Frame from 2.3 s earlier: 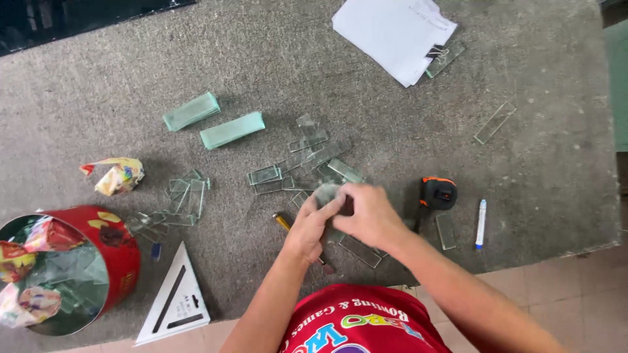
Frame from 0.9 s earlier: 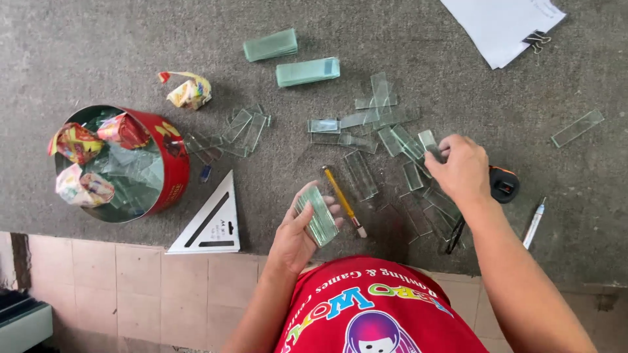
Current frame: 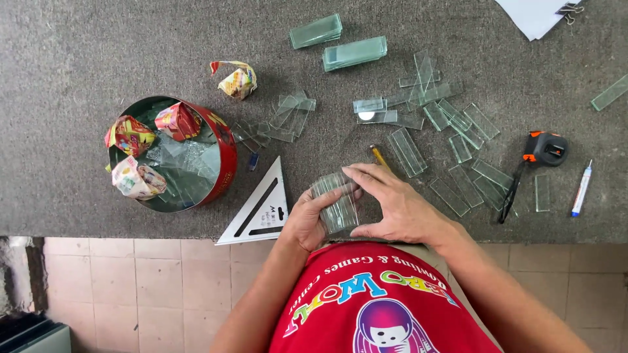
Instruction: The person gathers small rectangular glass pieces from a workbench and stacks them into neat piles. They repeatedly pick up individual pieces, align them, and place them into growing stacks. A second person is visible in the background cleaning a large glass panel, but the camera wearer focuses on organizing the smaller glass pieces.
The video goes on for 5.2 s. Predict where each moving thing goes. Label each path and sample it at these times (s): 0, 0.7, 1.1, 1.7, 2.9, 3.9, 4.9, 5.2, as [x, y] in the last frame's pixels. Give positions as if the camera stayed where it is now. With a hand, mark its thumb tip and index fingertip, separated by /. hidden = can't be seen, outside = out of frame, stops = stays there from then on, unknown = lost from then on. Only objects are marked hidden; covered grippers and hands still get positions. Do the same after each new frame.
stack of small glass strips: [336, 204] [337, 190] [333, 195] [335, 181] [316, 171] [319, 172] [323, 182] [330, 183]
left hand: [345, 191]/[347, 180] [348, 171]/[345, 174] [338, 181]/[346, 177] [343, 184]/[337, 169] [307, 187]/[298, 152] [309, 179]/[300, 146] [317, 194]/[319, 180] [322, 188]/[320, 184]
right hand: [349, 239]/[345, 172] [378, 223]/[389, 165] [334, 223]/[333, 162] [337, 190]/[339, 165] [329, 181]/[330, 167] [332, 195]/[347, 169] [328, 183]/[331, 182] [336, 179]/[348, 173]

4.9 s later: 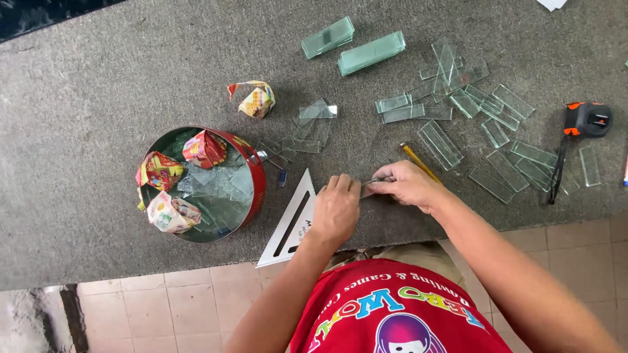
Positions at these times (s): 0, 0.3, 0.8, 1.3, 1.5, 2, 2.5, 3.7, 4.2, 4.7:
stack of small glass strips: hidden hidden hidden hidden hidden [281, 176] [275, 191] [335, 152] [340, 152] [344, 153]
left hand: [355, 202]/[355, 187] [359, 195]/[356, 191] [271, 150]/[278, 142] [279, 145]/[282, 149] [280, 144]/[286, 142] [288, 158]/[289, 169] [258, 177]/[283, 165] [353, 155]/[348, 146] [343, 163]/[341, 136] [350, 163]/[344, 141]
right hand: [368, 190]/[369, 188] [374, 184]/[384, 176] [410, 197]/[423, 186] [336, 134]/[338, 133] [339, 134]/[325, 124] [316, 128]/[311, 117] [321, 136]/[324, 123] [355, 170]/[347, 138] [339, 163]/[334, 138] [342, 162]/[335, 145]

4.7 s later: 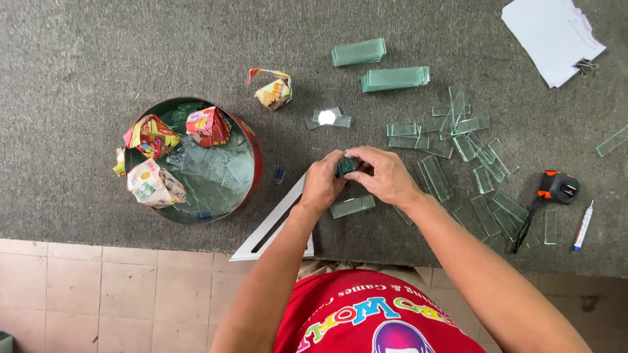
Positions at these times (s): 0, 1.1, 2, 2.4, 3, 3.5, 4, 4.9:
clear glass strip: hidden hidden hidden hidden hidden hidden [387, 175] [460, 177]
left hand: [348, 176]/[347, 153] [340, 173]/[330, 142] [344, 171]/[319, 134] [344, 171]/[318, 134] [346, 171]/[322, 134] [348, 167]/[329, 136] [344, 163]/[340, 147] [342, 169]/[344, 155]
right hand: [347, 174]/[345, 156] [360, 171]/[358, 155] [369, 189]/[382, 146] [382, 183]/[395, 147] [372, 164]/[371, 153] [372, 174]/[373, 170] [409, 181]/[411, 181] [367, 174]/[364, 157]

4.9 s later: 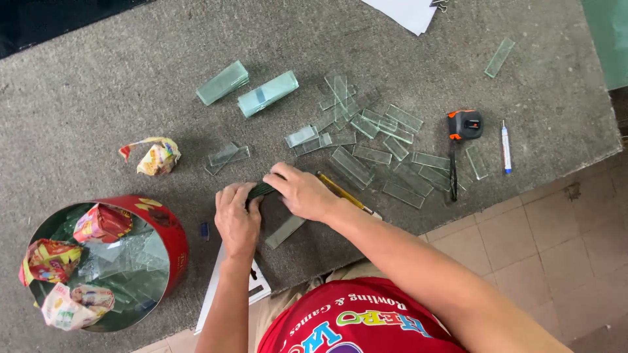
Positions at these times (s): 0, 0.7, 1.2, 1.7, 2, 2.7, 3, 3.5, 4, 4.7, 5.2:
stack of small glass strips: [261, 190] [269, 188] [268, 188] [269, 189] [267, 190] [269, 191] [276, 189] [270, 191] [267, 185] [266, 180] [264, 178]
clear glass strip: [477, 162] [477, 162] [477, 162] [477, 162] [477, 162] [477, 162] [477, 162] [477, 162] [477, 162] [476, 161] [508, 155]
left hand: [259, 198]/[253, 186] [262, 199]/[251, 189] [262, 197]/[251, 186] [262, 197]/[245, 184] [262, 199]/[240, 186] [265, 200]/[255, 191] [271, 200]/[262, 190] [265, 201]/[257, 191] [263, 196]/[250, 183] [265, 193]/[258, 176] [258, 192]/[253, 179]
right hand: [281, 195]/[269, 181] [291, 191]/[281, 175] [287, 187]/[284, 173] [293, 182]/[283, 176] [287, 178]/[282, 178] [381, 170]/[383, 168] [305, 194]/[298, 174] [425, 187]/[424, 175] [438, 191]/[443, 178] [474, 171]/[486, 163] [507, 158]/[505, 162]

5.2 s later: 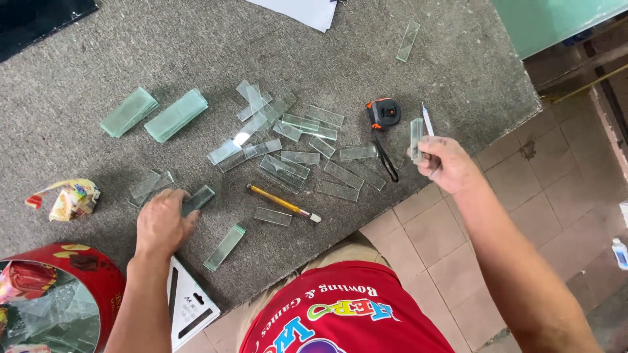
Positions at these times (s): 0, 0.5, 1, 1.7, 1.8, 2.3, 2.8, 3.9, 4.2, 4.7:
stack of small glass strips: [197, 200] [203, 211] [192, 223] [199, 224] [194, 224] [153, 245] [149, 265] [177, 223] [180, 219] [171, 223]
clear glass strip: [416, 140] [238, 204] hidden hidden hidden hidden hidden hidden hidden hidden
left hand: [193, 216]/[186, 204] [210, 214]/[205, 212] [206, 229]/[205, 216] [204, 224]/[209, 217] [210, 222]/[211, 215] [163, 244]/[165, 239] [155, 268]/[156, 254] [200, 233]/[185, 216] [179, 234]/[169, 214] [166, 235]/[140, 221]
right hand: [416, 143]/[416, 147] [244, 216]/[246, 210] [195, 235]/[202, 227] [209, 225]/[217, 215] [206, 227]/[210, 226] [258, 165]/[258, 157] [162, 196]/[164, 182] [193, 229]/[150, 217] [187, 226]/[183, 209] [194, 222]/[183, 208]

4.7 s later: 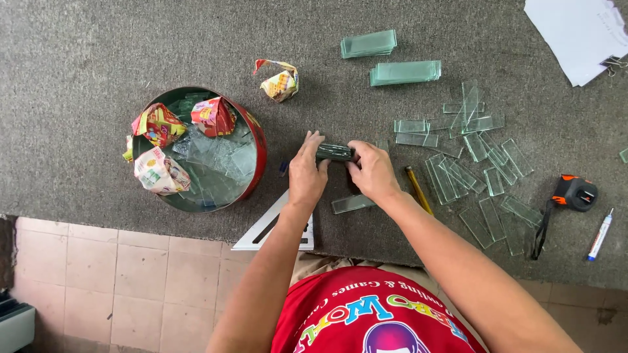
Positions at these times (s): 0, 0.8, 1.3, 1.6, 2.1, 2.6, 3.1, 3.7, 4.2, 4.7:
clear glass strip: [382, 148] [382, 148] [382, 148] [382, 148] [382, 148] [382, 148] [382, 148] [382, 148] [382, 153] [345, 171]
left hand: [326, 158]/[322, 134] [327, 160]/[311, 130] [328, 159]/[319, 130] [330, 159]/[327, 132] [333, 161]/[336, 140] [337, 162]/[335, 138] [334, 147]/[332, 139] [334, 141]/[331, 134] [336, 161]/[332, 148] [321, 160]/[331, 143]
right hand: [348, 164]/[348, 147] [348, 175]/[361, 144] [357, 169]/[368, 140] [390, 171]/[391, 161] [366, 166]/[367, 157] [358, 171]/[352, 163] [357, 168]/[349, 164] [425, 164]/[427, 161] [383, 169]/[395, 161] [361, 174]/[358, 176]

